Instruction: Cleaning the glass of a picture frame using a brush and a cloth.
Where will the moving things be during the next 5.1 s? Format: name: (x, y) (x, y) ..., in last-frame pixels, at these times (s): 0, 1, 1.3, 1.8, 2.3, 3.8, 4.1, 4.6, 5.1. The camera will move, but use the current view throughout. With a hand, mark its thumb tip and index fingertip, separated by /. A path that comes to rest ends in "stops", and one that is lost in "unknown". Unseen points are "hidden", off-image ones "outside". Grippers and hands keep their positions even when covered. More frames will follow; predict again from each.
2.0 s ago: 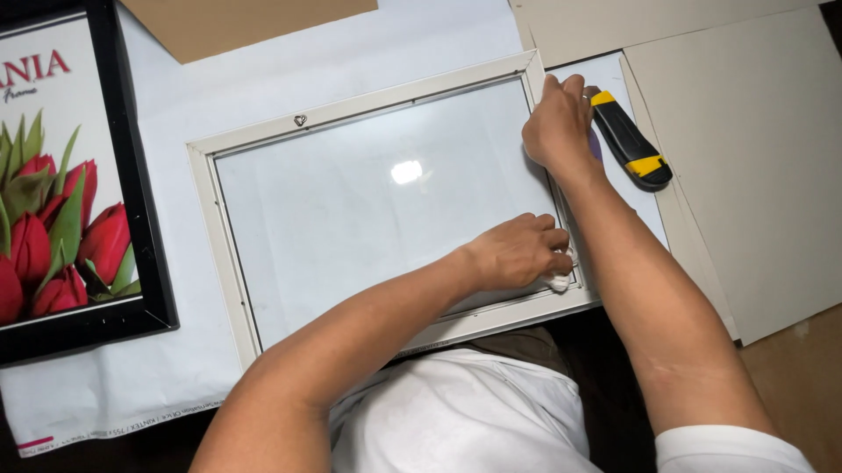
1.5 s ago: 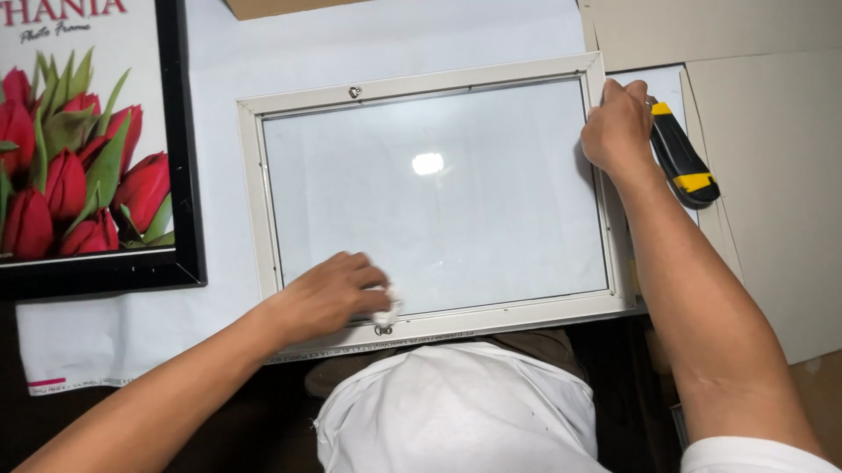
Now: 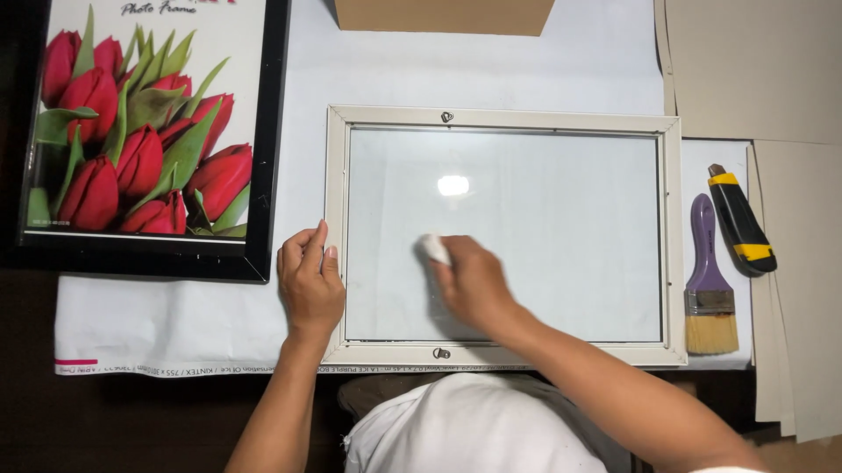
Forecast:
white cleaning cloth: (435, 248) (429, 214) (418, 217) (509, 195) (491, 202) (491, 202) (576, 238) (355, 160) (648, 168)
white picture frame with glass: (504, 236) (508, 248) (508, 250) (509, 250) (505, 252) stops
left hand: (329, 247)/(325, 223) (331, 222)/(331, 196) (332, 223)/(331, 197) (337, 224)/(331, 195) (342, 222)/(330, 195) stops
right hand: (436, 260)/(436, 243) (438, 226)/(432, 208) (424, 207)/(421, 197) (516, 209)/(512, 190) (495, 199)/(497, 180) (501, 204)/(500, 190) (590, 238)/(591, 224) (368, 177)/(366, 164) (651, 170)/(659, 161)

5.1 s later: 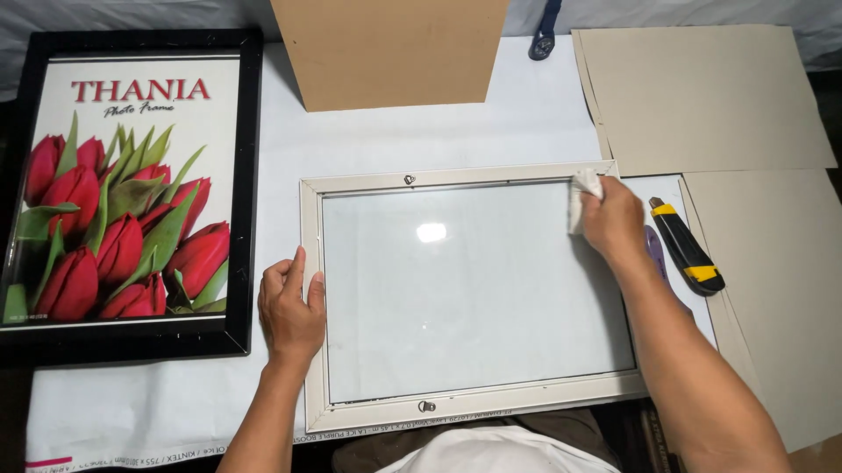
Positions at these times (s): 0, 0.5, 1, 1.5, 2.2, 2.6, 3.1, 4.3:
white cleaning cloth: (583, 197) (317, 229) (367, 245) (400, 395) (456, 369) (454, 280) (496, 196) (568, 302)
right hand: (585, 198)/(591, 191) (335, 230)/(329, 228) (389, 252)/(378, 244) (416, 378)/(394, 388) (458, 366)/(444, 367) (471, 283)/(456, 272) (511, 202)/(496, 188) (585, 299)/(567, 296)

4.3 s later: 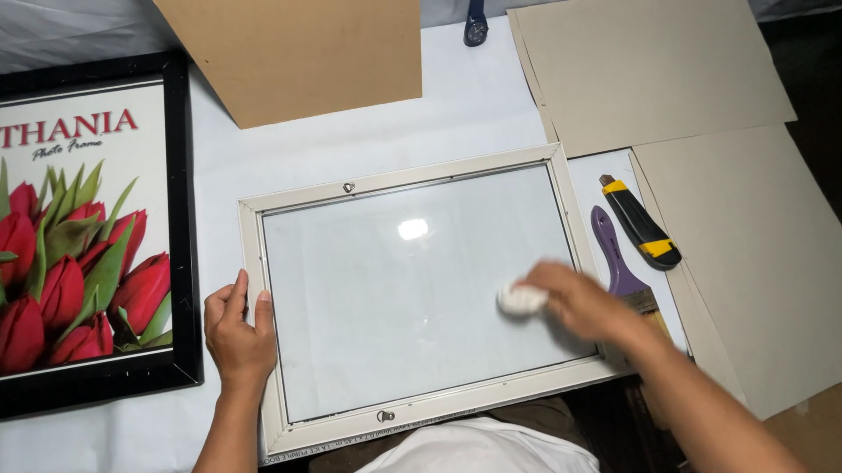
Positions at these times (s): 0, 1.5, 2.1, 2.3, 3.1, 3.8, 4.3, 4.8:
white cleaning cloth: (521, 300) (524, 297) (264, 316) (424, 271) (330, 250) (271, 237) (321, 439) (337, 237)
right hand: (537, 295)/(520, 294) (529, 314)/(533, 293) (288, 331)/(286, 314) (440, 289)/(439, 265) (348, 274)/(347, 247) (297, 246)/(289, 236) (356, 425)/(321, 429) (354, 236)/(339, 229)

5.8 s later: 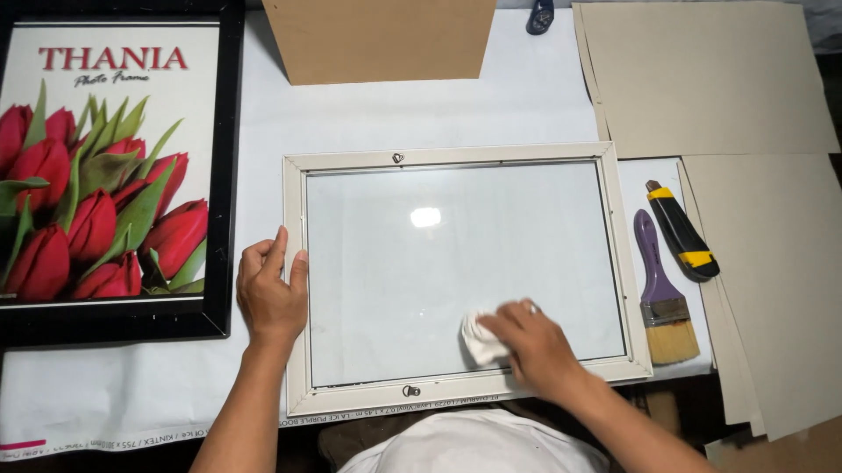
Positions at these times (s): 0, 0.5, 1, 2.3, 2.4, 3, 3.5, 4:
white cleaning cloth: (482, 339) (520, 171) (574, 307) (460, 262) (452, 335) (403, 230) (326, 201) (330, 382)
white picture frame with glass: (460, 275) (455, 276) (450, 273) (458, 269) (460, 269) (460, 264) (459, 265) (459, 256)
right hand: (510, 344)/(482, 321) (543, 186)/(524, 162) (597, 325)/(577, 297) (485, 266)/(462, 248) (468, 334)/(452, 322) (426, 235)/(408, 215) (340, 202)/(336, 192) (344, 372)/(334, 372)

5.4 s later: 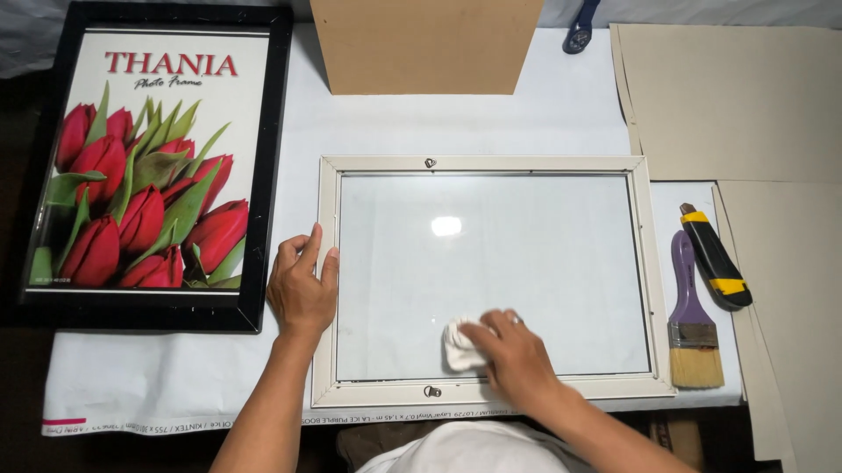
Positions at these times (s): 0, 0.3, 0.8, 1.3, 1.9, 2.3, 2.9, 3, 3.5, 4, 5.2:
white cleaning cloth: (460, 347) (502, 220) (386, 210) (530, 209) (615, 255) (352, 333) (548, 328) (505, 367) (532, 262) (595, 179) (341, 189)
white picture frame with glass: (489, 276) (486, 280) (470, 279) (475, 283) (480, 281) (484, 280) (477, 277) (478, 278) (481, 279) (483, 281) (493, 275)
right hand: (490, 348)/(462, 334) (528, 231)/(508, 208) (411, 229)/(401, 198) (541, 235)/(542, 205) (630, 277)/(621, 248) (367, 342)/(363, 320) (577, 354)/(557, 316) (538, 383)/(507, 357) (555, 284)/(546, 250) (611, 203)/(605, 174) (371, 196)/(350, 180)

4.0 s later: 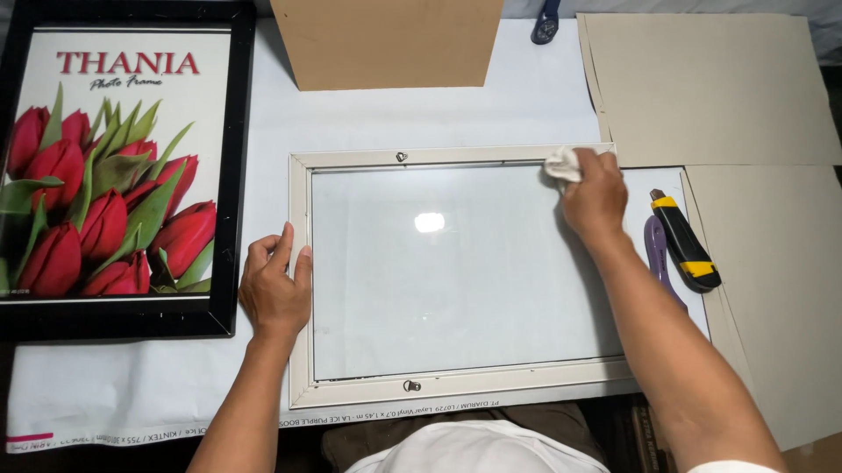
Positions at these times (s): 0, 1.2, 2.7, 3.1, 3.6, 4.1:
white cleaning cloth: (563, 164) (309, 185) (378, 196) (559, 181) (597, 331) (264, 355)
left hand: (305, 251)/(290, 226) (286, 250)/(280, 226) (373, 188)/(366, 180) (555, 185)/(548, 175) (596, 323)/(600, 330) (256, 355)/(251, 331)
right hand: (579, 188)/(571, 159) (340, 190)/(318, 175) (603, 197)/(611, 180) (608, 204)/(615, 179) (610, 200)/(617, 179) (684, 218)/(686, 227)

